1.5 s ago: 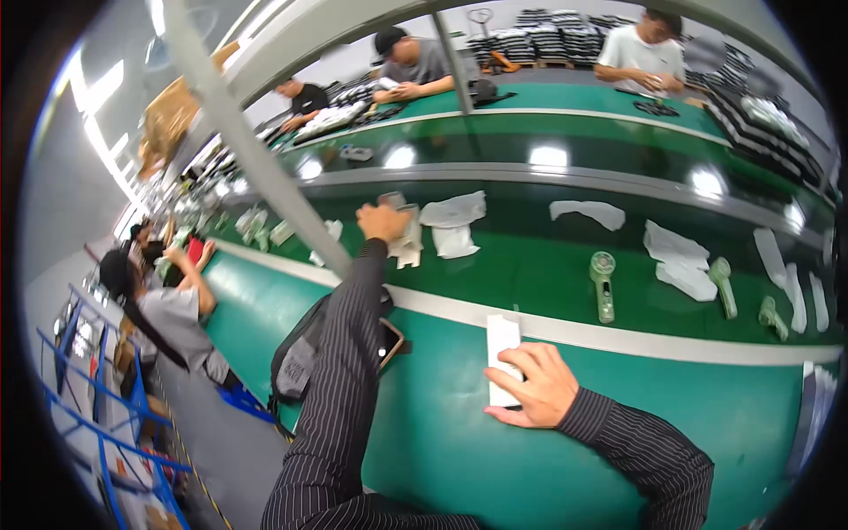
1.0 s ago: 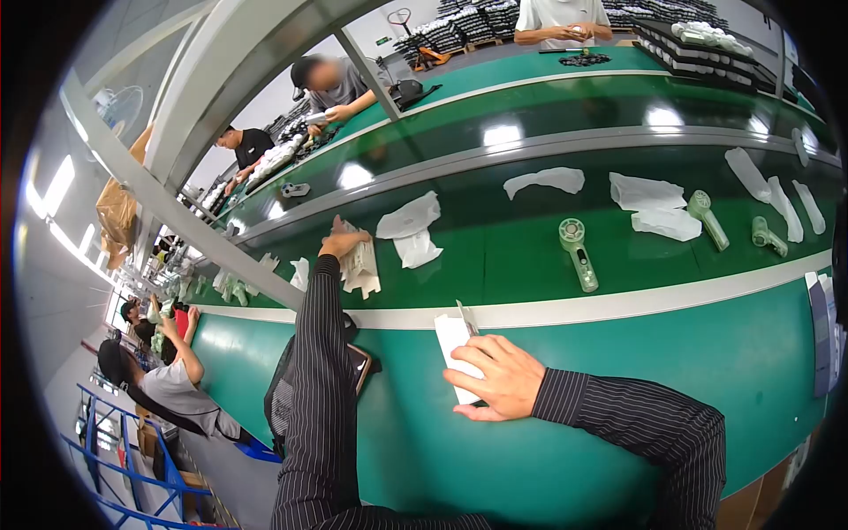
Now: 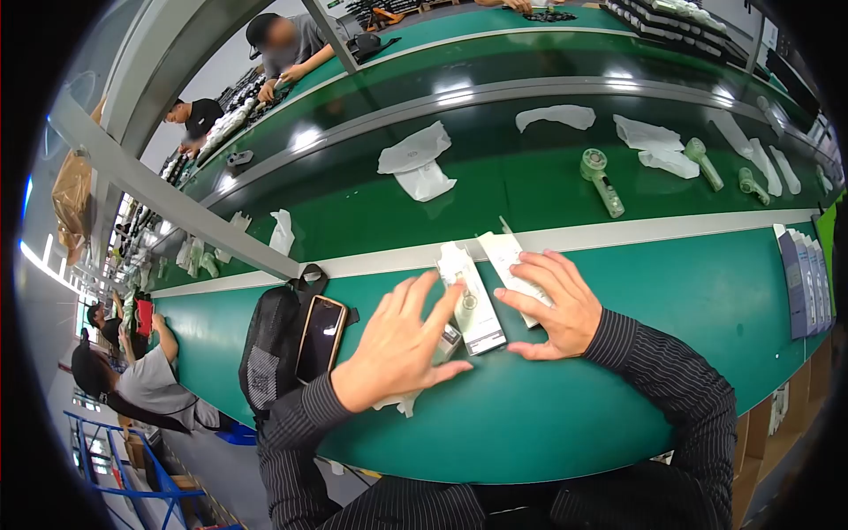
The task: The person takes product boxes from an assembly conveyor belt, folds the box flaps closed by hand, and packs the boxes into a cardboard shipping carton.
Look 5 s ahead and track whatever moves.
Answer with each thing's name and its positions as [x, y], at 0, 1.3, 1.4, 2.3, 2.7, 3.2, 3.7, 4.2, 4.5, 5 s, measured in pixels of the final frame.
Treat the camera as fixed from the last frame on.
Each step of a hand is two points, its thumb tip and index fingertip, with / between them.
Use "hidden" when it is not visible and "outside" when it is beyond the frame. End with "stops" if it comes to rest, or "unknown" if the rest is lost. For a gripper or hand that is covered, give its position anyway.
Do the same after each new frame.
white product box: [514, 274] [458, 280] [459, 280] [415, 265] [406, 261] [412, 277] [692, 467] [580, 510] [576, 495] [573, 493]
white product box: [472, 302] [422, 284] [422, 285] [377, 283] [372, 274] [377, 282] [677, 445] [569, 499] [575, 481] [574, 478]
white product box: [437, 350] [397, 287] [398, 289] [356, 290] [350, 285] [349, 289] [663, 422] [555, 490] [572, 468] [572, 464]
left hand: [459, 370]/[475, 293] [385, 329]/[410, 298] [381, 334]/[415, 307] [325, 306]/[324, 265] [323, 298]/[319, 264] [312, 285]/[304, 254] [307, 281]/[304, 254] [306, 279]/[303, 253] [305, 278]/[305, 256] [307, 279]/[310, 262]
right hand: [514, 343]/[503, 289] [440, 340]/[426, 304] [442, 339]/[430, 296] [369, 348]/[346, 292] [363, 338]/[344, 288] [358, 336]/[349, 291] [609, 468]/[676, 475] [555, 492]/[584, 492] [553, 474]/[577, 473] [553, 467]/[581, 459]

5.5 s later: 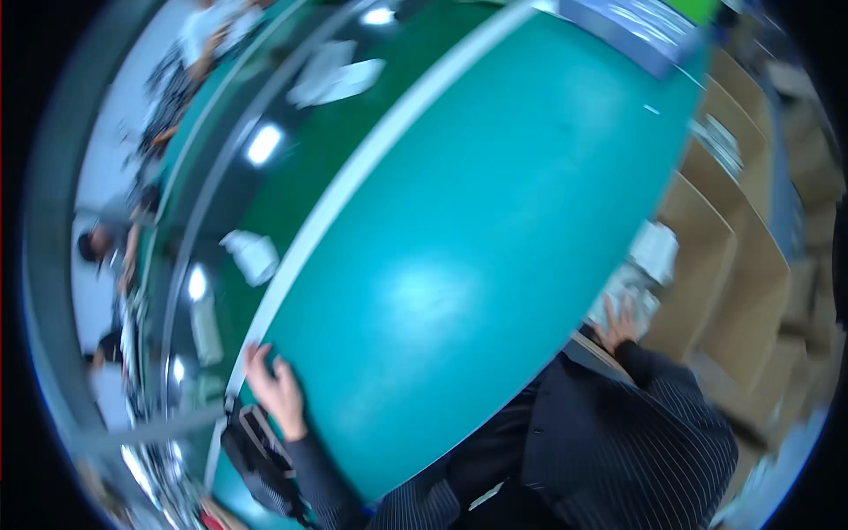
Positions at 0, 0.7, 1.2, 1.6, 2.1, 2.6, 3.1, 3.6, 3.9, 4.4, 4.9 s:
white product box with red mark: [205, 331] [194, 338] [209, 304] [234, 309] [249, 301] [250, 311] [277, 329] [293, 355] [301, 348] [309, 342] [308, 335]
white product box with red mark: hidden hidden hidden [187, 395] [187, 395] [187, 395] [187, 395] [187, 395] [193, 363] [193, 358] [257, 367]
left hand: [275, 363]/[267, 348] [228, 335]/[204, 330] [226, 317]/[205, 312] [241, 329]/[211, 329] [257, 334]/[216, 322] [231, 389]/[210, 356] [216, 393]/[226, 380] [172, 389]/[172, 389] [197, 385]/[186, 384] [194, 378]/[176, 377] [252, 403]/[219, 389]
right hand: [594, 323]/[607, 293] [686, 197]/[682, 184] [326, 318]/[297, 305] [263, 346]/[220, 307] [269, 348]/[218, 323] [279, 363]/[227, 338] [295, 384]/[240, 390] [300, 406]/[251, 398] [309, 405]/[260, 399] [306, 399]/[262, 390] [299, 396]/[257, 385]

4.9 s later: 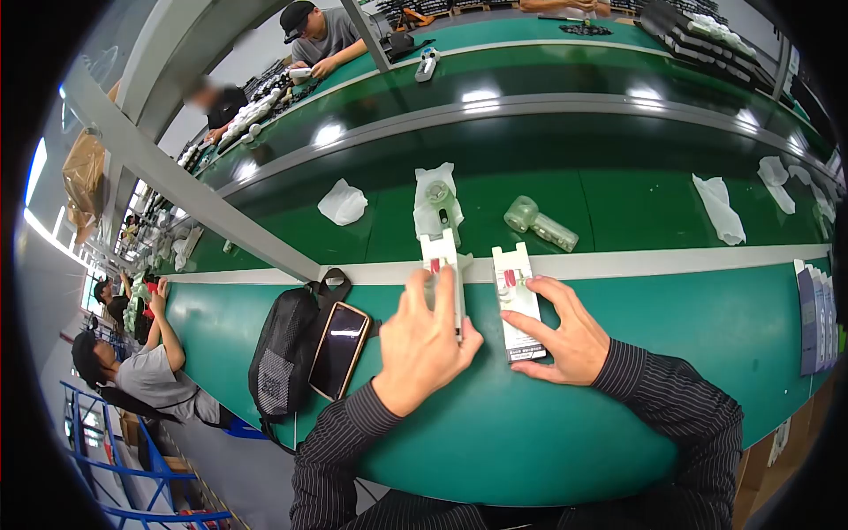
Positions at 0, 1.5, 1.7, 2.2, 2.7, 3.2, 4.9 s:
white product box with red mark: [519, 303] [481, 289] stops
white product box with red mark: [443, 276] [452, 293] stops
left hand: [463, 321]/[447, 268] [411, 331]/[426, 328] [404, 417]/[414, 405] [245, 430]/[249, 431] [160, 452]/[157, 449] [152, 478]/[151, 477] [148, 454]/[152, 464]
right hand: [521, 364]/[507, 315] [486, 353]/[463, 312] [475, 351]/[450, 316] [451, 352]/[422, 319] [435, 357]/[406, 318] [433, 350]/[408, 305] unknown

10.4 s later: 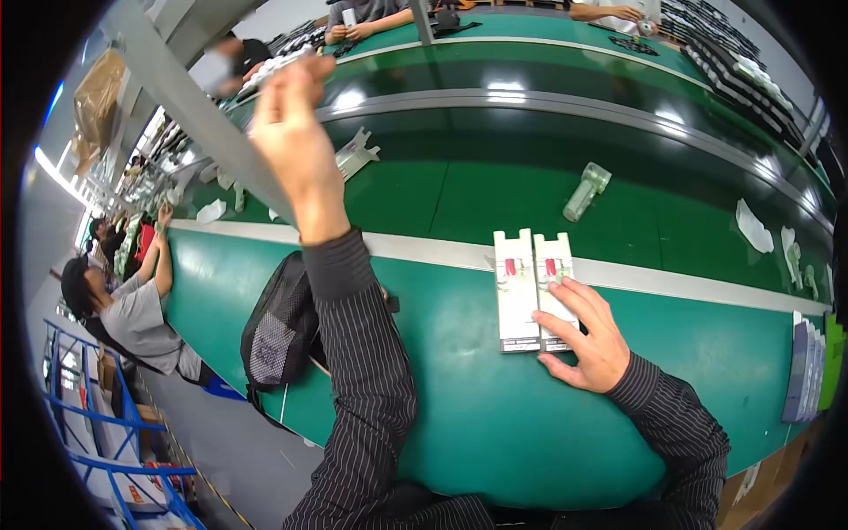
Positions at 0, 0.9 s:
white product box with open flaps: [352, 156] [388, 158]
left hand: [292, 79]/[309, 69] [380, 172]/[365, 154]

